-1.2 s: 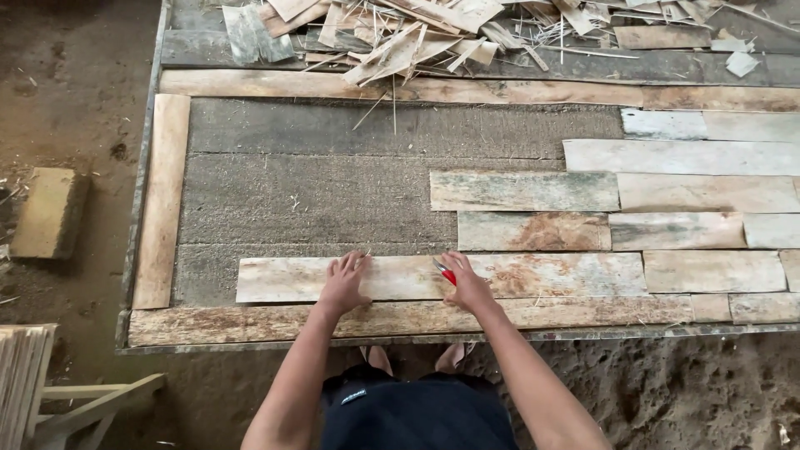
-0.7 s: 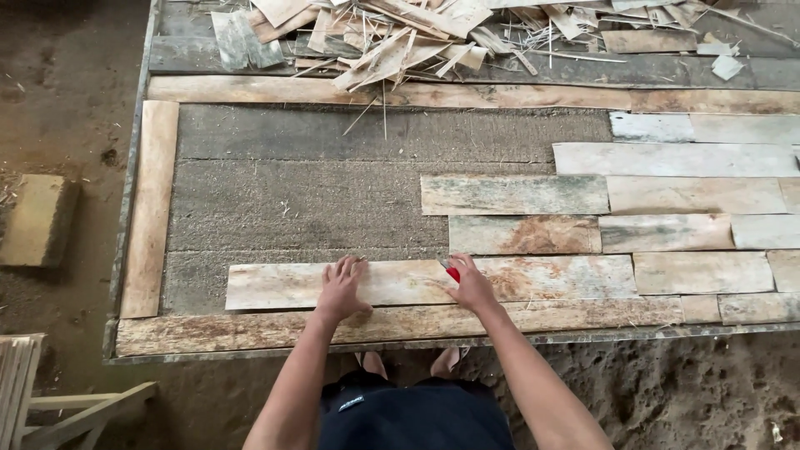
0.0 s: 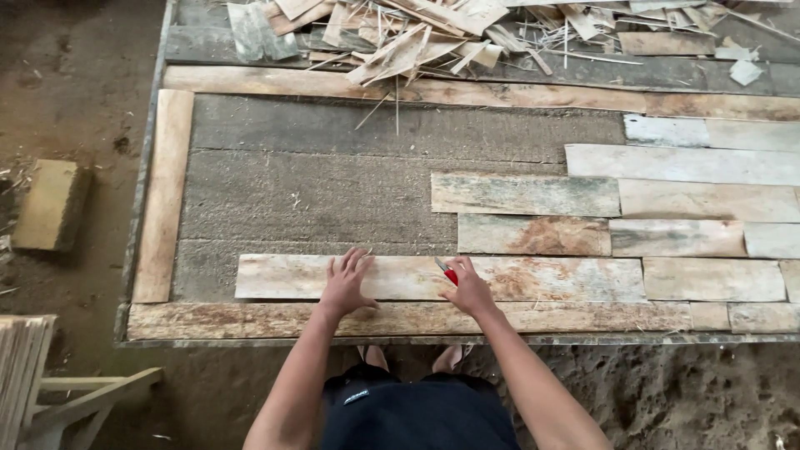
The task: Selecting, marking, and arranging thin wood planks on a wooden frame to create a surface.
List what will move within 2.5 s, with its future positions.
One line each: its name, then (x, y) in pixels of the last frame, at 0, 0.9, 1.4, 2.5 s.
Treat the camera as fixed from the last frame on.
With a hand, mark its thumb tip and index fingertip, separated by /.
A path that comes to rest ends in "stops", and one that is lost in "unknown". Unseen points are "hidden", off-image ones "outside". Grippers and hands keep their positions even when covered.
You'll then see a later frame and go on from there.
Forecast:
red utility knife: (449, 274) (397, 306) (396, 306) (414, 277)
left hand: (375, 310)/(374, 261) (350, 333)/(353, 304) (350, 336)/(353, 305) (332, 304)/(326, 259)
right hand: (440, 297)/(444, 267) (395, 337)/(393, 303) (394, 338)/(394, 306) (405, 309)/(409, 266)

